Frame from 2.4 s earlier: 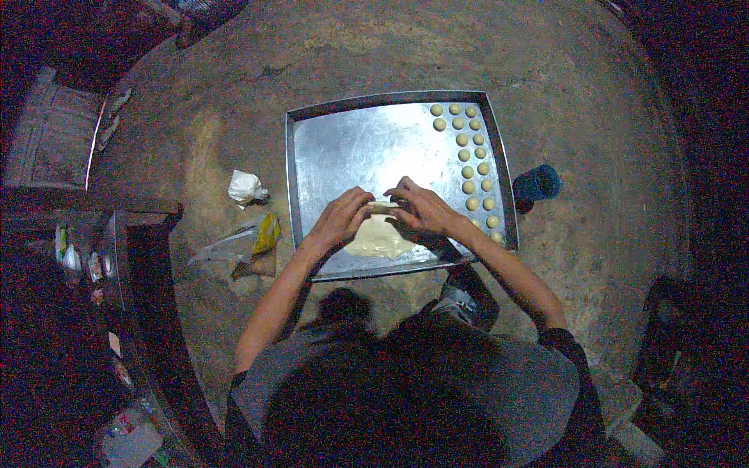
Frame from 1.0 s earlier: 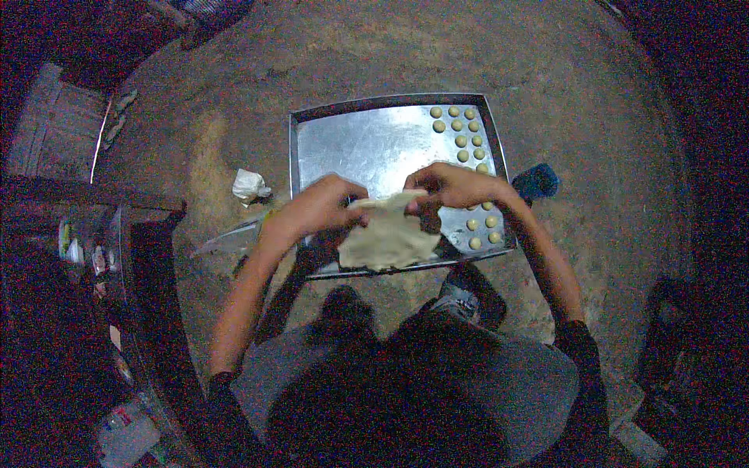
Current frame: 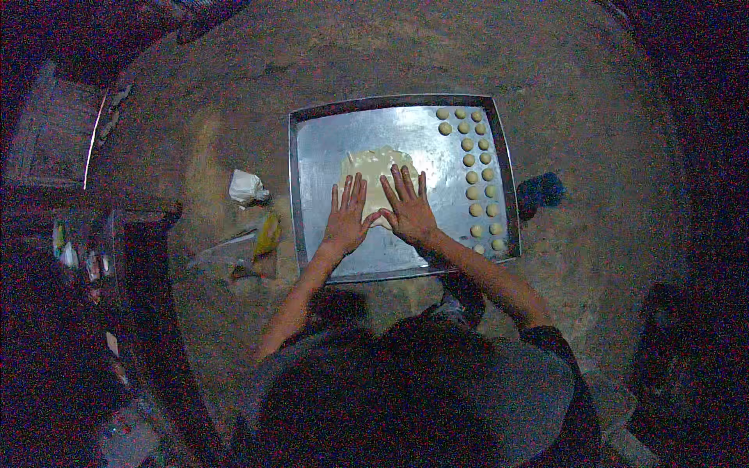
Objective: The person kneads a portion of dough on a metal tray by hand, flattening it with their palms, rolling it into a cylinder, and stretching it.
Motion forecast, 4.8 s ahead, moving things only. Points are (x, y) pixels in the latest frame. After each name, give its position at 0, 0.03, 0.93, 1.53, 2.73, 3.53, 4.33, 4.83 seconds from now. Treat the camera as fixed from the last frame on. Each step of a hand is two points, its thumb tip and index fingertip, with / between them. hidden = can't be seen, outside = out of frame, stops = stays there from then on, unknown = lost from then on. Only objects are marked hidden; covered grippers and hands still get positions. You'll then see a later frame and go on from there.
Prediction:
large portion of pale dough: (378, 181) (377, 179) (381, 183) (377, 185) (378, 183) (385, 176) (391, 187) (392, 188)
left hand: (378, 210)/(362, 177) (378, 210)/(362, 177) (355, 273)/(352, 257) (341, 259)/(338, 244) (341, 258)/(332, 241) (346, 252)/(337, 232) (354, 267)/(344, 242) (353, 268)/(343, 244)
right hand: (381, 207)/(384, 175) (381, 207)/(385, 174) (374, 194)/(370, 173) (382, 176)/(386, 150) (340, 158)/(344, 131) (334, 142)/(332, 116) (326, 188)/(316, 164) (316, 205)/(300, 190)

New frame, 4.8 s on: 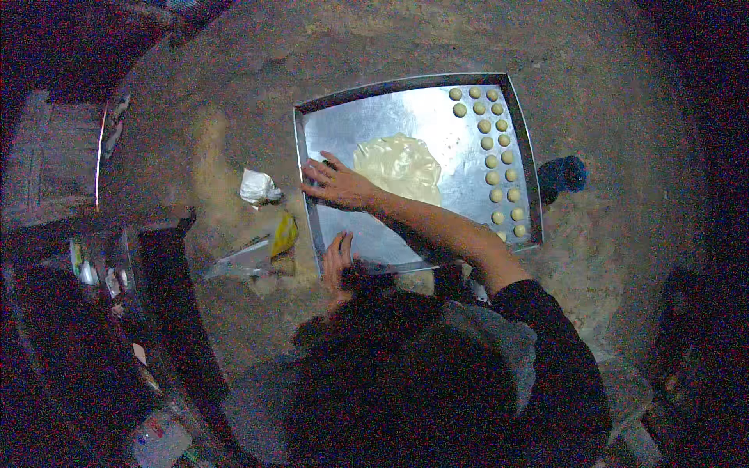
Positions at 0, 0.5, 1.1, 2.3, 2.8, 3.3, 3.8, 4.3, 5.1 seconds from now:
left hand: (357, 254)/(347, 231) (360, 255)/(352, 232) (367, 262)/(350, 240) (359, 259)/(348, 234) (371, 263)/(354, 236) (370, 261)/(355, 237) (366, 261)/(356, 238) (361, 261)/(355, 239) (356, 251)/(353, 228)
right hand: (319, 194)/(302, 180) (342, 161)/(338, 138) (338, 149)/(328, 120) (316, 141)/(313, 117) (319, 149)/(315, 126) (330, 138)/(327, 118) (342, 127)/(340, 106) (356, 99)/(353, 80) (373, 100)/(378, 81)

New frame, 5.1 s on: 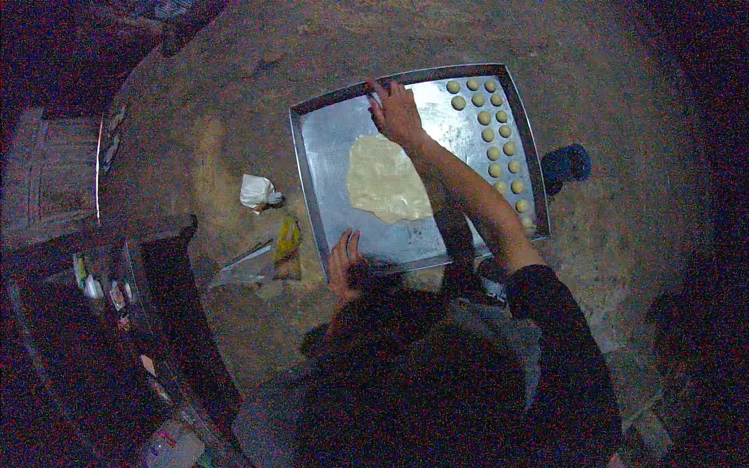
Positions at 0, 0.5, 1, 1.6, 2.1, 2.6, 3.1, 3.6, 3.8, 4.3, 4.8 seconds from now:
large portion of pale dough: (390, 179) (390, 179) (385, 181) (385, 177) (387, 171) (386, 170) (387, 167) (384, 160) (388, 155) (386, 153) (383, 152)
left hand: (358, 254)/(354, 232) (358, 252)/(350, 231) (383, 234)/(388, 217) (379, 221)/(384, 206) (397, 221)/(393, 196) (398, 212)/(401, 199) (390, 206)/(393, 180) (381, 177)/(387, 160) (378, 155)/(384, 144) (381, 144)/(385, 139) (378, 144)/(383, 134)
right hand: (370, 100)/(374, 81) (438, 95)/(444, 85) (422, 230)/(421, 214) (408, 228)/(409, 208) (408, 216)/(408, 206) (407, 219)/(407, 199) (406, 205)/(403, 194) (407, 162)/(403, 154) (399, 155)/(389, 138) (395, 164)/(399, 142) (393, 168)/(389, 147)

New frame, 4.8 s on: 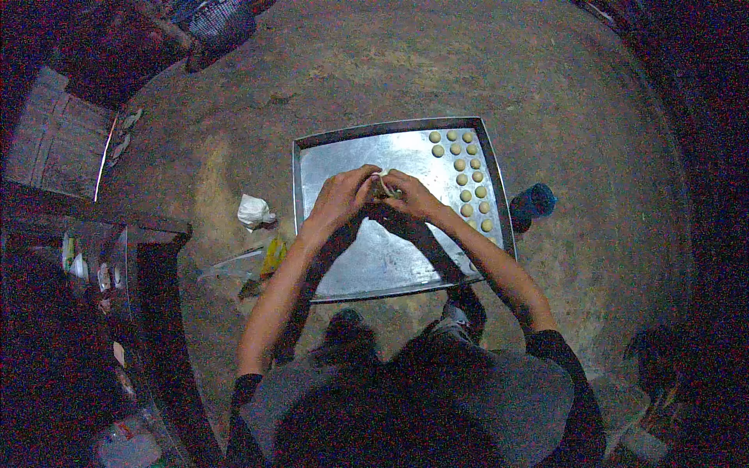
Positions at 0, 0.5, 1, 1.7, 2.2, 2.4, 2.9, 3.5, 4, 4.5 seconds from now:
large portion of pale dough: (380, 187) (383, 181) (381, 182) (375, 190) (376, 189) (382, 189) (396, 208) (389, 231) (394, 252) (392, 249)
left hand: (373, 180)/(377, 170) (366, 177)/(373, 160) (359, 158)/(362, 151) (377, 227)/(375, 195) (365, 205)/(370, 188) (365, 191)/(373, 175) (389, 176)/(389, 160) (367, 208)/(372, 205) (368, 225)/(367, 217) (380, 234)/(383, 223)
right hand: (383, 201)/(378, 182) (405, 167)/(395, 165) (403, 170)/(400, 161) (383, 230)/(378, 194) (388, 211)/(385, 198) (396, 196)/(394, 186) (420, 190)/(389, 193) (401, 251)/(410, 236) (400, 236)/(392, 237) (399, 236)/(389, 245)

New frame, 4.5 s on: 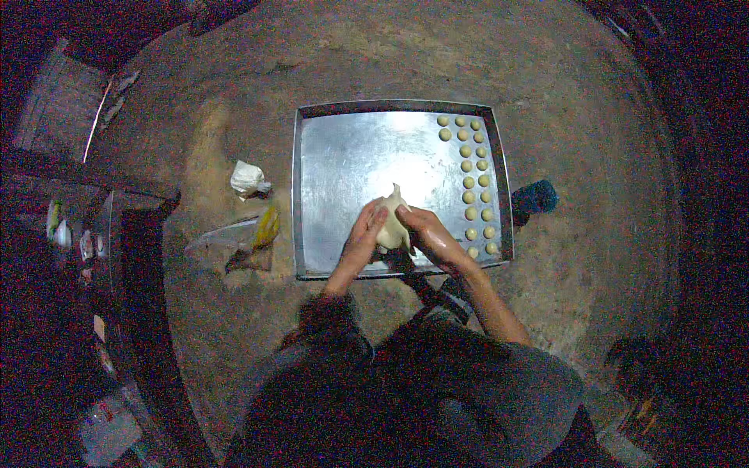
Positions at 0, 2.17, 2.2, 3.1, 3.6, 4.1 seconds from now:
large portion of pale dough: (392, 223) (383, 226) (379, 226) (376, 230) (377, 217) (386, 220)
left hand: (378, 208)/(382, 199) (320, 246)/(306, 227) stops
right hand: (398, 204)/(388, 218) (365, 207)/(367, 180) (364, 203)/(366, 177) (355, 211)/(359, 181) (347, 181)/(352, 148) (354, 247)/(356, 209)

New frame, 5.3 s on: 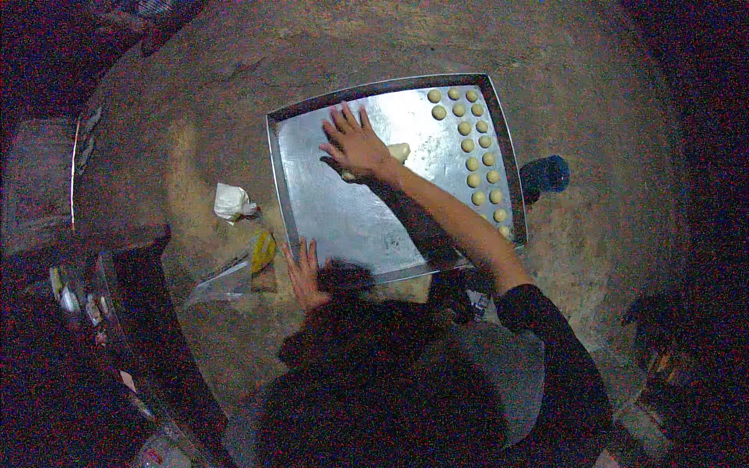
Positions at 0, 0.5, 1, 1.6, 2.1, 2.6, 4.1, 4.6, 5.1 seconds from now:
large portion of pale dough: (377, 163) (386, 188) (391, 207) (386, 182) (382, 206) (377, 210) (374, 207) (371, 220) (370, 220)
right hand: (321, 151)/(325, 122) (341, 216)/(338, 179) (356, 253)/(354, 213) (332, 168)/(342, 140) (326, 195)/(326, 168) (325, 236)/(319, 204) (354, 160)/(363, 127) (355, 229)/(351, 190) (363, 213)/(363, 182)

